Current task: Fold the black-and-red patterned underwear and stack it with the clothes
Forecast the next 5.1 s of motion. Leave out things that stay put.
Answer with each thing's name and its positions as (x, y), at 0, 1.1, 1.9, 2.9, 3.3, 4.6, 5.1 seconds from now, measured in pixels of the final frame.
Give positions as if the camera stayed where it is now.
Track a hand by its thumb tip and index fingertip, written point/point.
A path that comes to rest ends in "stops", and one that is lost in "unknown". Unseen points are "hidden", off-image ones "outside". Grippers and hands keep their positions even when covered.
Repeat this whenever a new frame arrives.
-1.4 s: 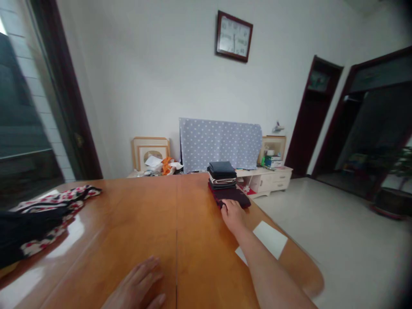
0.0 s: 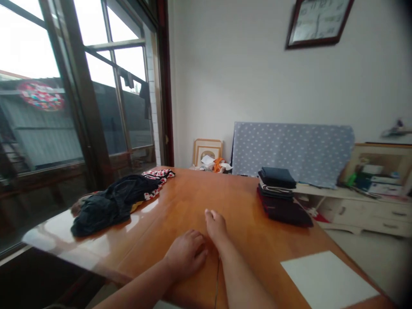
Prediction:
dark gray garment: (106, 209) (106, 209) (106, 209) (121, 221) (144, 234) (179, 224) (183, 225)
left hand: (205, 254)/(206, 251) (203, 246)/(203, 249) (137, 211)/(137, 210) (170, 232)/(174, 232) (203, 268)/(209, 265) (139, 227)/(135, 216) (143, 231)/(147, 229)

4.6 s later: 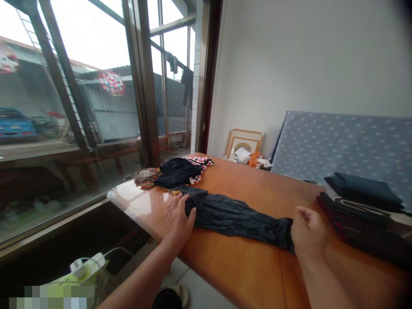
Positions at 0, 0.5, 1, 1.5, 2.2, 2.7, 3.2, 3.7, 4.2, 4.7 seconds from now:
black-and-red patterned underwear: (373, 243) (373, 243) (373, 243) (373, 243) (373, 243) (373, 243) (373, 243) (373, 243) (361, 228) (262, 221)
dark gray garment: (232, 216) (234, 218) (239, 215) (239, 216) (221, 204) (225, 201) (196, 177) (198, 183) stops
left hand: (194, 209)/(190, 197) (198, 214)/(201, 212) (180, 195)/(179, 196) (224, 210)/(223, 204) (247, 220)/(246, 214) (237, 191)/(236, 195) (216, 172)/(212, 165) (235, 184)/(232, 182) (239, 189)/(238, 189) (245, 207)/(244, 212)

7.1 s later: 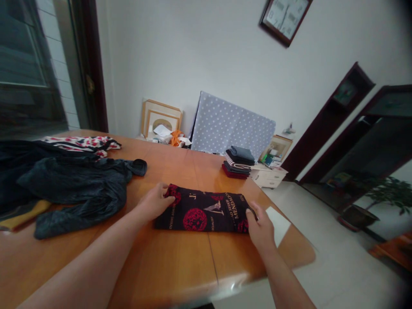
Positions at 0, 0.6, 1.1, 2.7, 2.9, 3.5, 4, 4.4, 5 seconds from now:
black-and-red patterned underwear: (205, 212) (204, 212) (200, 210) (207, 245) (202, 238) (197, 228) (195, 225) (195, 224) (193, 228)
left hand: (176, 198)/(171, 190) (175, 193)/(176, 194) (177, 218)/(182, 216) (172, 207)/(167, 208) (167, 193)/(165, 195) (163, 191)/(160, 185) (167, 196)/(168, 192) (167, 195)/(169, 191) (162, 188)/(159, 180)
right hand: (249, 213)/(251, 204) (226, 207)/(226, 196) (216, 216)/(210, 214) (239, 211)/(239, 209) (234, 199)/(234, 196) (228, 193)/(228, 188) (212, 210)/(210, 211) (220, 236)/(219, 238) unknown

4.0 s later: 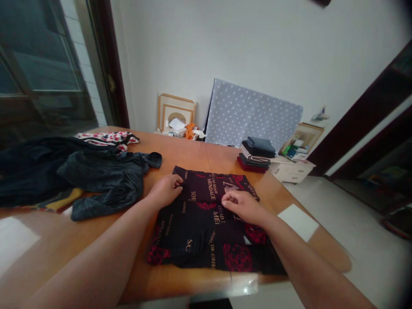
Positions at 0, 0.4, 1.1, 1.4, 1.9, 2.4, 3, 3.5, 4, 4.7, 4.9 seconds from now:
left hand: (180, 188)/(181, 184) (180, 187)/(182, 183) (175, 180)/(173, 172) (178, 183)/(176, 175) (176, 184)/(177, 175) (175, 184)/(175, 174) (178, 194)/(188, 195) (189, 182)/(189, 175) (184, 178)/(189, 180) (182, 204)/(189, 210) (184, 206)/(191, 217)
right hand: (225, 204)/(224, 205) (233, 232)/(232, 234) unknown

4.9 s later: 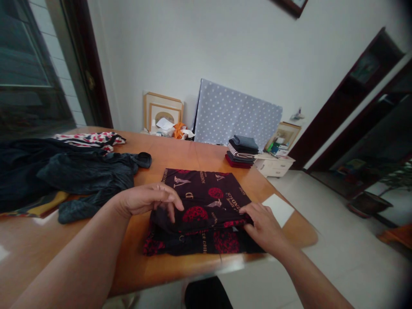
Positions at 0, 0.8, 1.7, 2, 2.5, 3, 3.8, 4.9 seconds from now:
left hand: (176, 199)/(183, 209) (180, 199)/(182, 201) (178, 203)/(181, 202) (178, 203)/(181, 202) (178, 203)/(180, 203) (190, 211)/(191, 191) unknown
right hand: (252, 224)/(241, 216) (252, 228)/(245, 226) (175, 230)/(176, 237) (164, 249)/(163, 258) (165, 247)/(160, 245) (197, 230)/(203, 208) (229, 225)/(236, 210) (232, 221)/(239, 208)

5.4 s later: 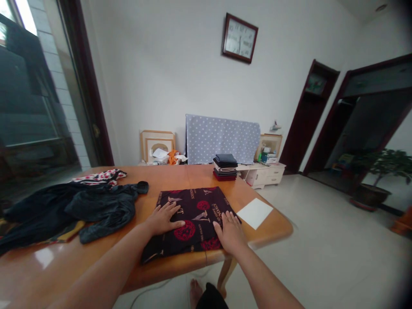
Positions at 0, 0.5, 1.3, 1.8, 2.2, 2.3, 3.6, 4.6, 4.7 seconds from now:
black-and-red patterned underwear: (191, 219) (197, 220) (198, 219) (197, 219) (196, 222) (195, 223) (203, 230) (205, 225) (205, 223)
left hand: (183, 224)/(181, 208) (204, 241)/(203, 230) (195, 251)/(199, 236) (186, 243)/(189, 238) (164, 226)/(169, 224) (162, 221)/(166, 219) (189, 230)/(194, 221) (193, 255)/(197, 246) (194, 247)/(197, 242)
right hand: (216, 223)/(223, 214) (239, 215)/(236, 212) (241, 226)/(241, 222) (241, 235)/(242, 238) (214, 265)/(214, 268) (206, 255)/(208, 261) (253, 237)/(249, 230) (252, 242)/(242, 236) (248, 245)/(239, 232)

